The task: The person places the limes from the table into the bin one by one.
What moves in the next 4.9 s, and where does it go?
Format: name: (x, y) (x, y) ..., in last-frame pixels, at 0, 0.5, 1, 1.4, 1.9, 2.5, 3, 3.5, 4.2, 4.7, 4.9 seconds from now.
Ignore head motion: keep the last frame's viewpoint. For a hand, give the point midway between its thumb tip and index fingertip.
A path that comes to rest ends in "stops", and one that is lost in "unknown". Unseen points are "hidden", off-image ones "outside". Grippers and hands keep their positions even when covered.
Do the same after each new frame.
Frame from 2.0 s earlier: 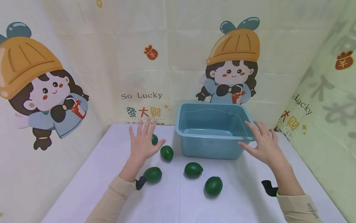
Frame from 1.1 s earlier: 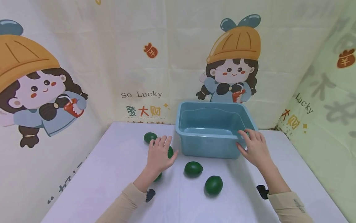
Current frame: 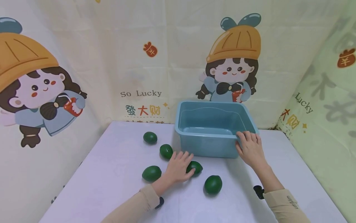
green lime: (194, 169) (194, 169) (194, 169) (194, 169) (194, 168) (194, 168) (196, 167) (197, 166) (199, 159) (199, 153) (200, 151)
left hand: (194, 164) (197, 169) (197, 170) (196, 170) (196, 170) (196, 170) (197, 170) (199, 168) (200, 160) (200, 154) (200, 151)

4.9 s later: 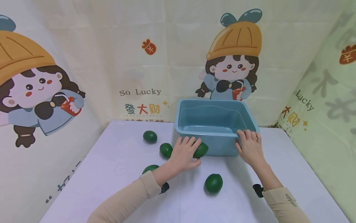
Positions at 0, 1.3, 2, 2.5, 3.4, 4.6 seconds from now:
green lime: (200, 150) (202, 132) (201, 122) (198, 117) (196, 112) (198, 116)
left hand: (201, 150) (203, 132) (202, 121) (200, 116) (198, 112) (200, 115)

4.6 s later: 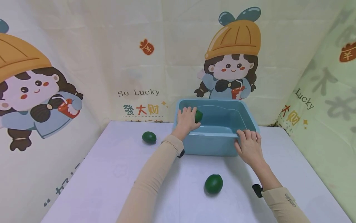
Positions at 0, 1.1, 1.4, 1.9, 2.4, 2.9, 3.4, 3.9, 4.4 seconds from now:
green lime: (197, 116) hidden hidden hidden hidden (192, 128) stops
left hand: (199, 115) (201, 113) (203, 114) (208, 120) (210, 130) (211, 143) (212, 154) (211, 165) (213, 176)

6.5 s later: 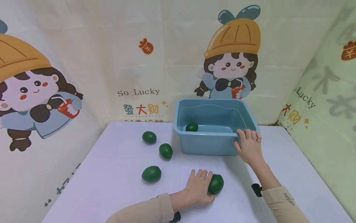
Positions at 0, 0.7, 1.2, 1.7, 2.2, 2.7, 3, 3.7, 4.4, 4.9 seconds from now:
green lime: (215, 184) (215, 184) (215, 184) (216, 183) (216, 180) (215, 173) (214, 169) (213, 162) (212, 155) (212, 149)
left hand: (214, 187) (214, 187) (214, 187) (215, 186) (216, 184) (215, 176) (215, 173) unknown

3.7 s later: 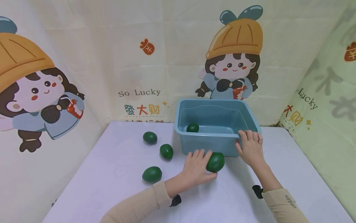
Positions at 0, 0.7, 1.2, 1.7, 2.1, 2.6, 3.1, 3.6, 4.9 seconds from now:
green lime: (214, 163) (214, 156) (213, 150) (213, 146) (213, 142) (214, 138) (213, 133) (213, 129) (214, 121)

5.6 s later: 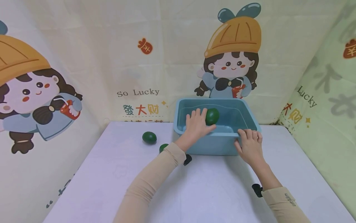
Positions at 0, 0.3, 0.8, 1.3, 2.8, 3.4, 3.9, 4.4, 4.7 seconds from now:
green lime: (211, 116) (212, 116) (214, 116) (214, 117) hidden hidden (199, 131) stops
left hand: (212, 118) (213, 118) (214, 117) (214, 118) (214, 118) (211, 118) (207, 123) (202, 126) (198, 129)

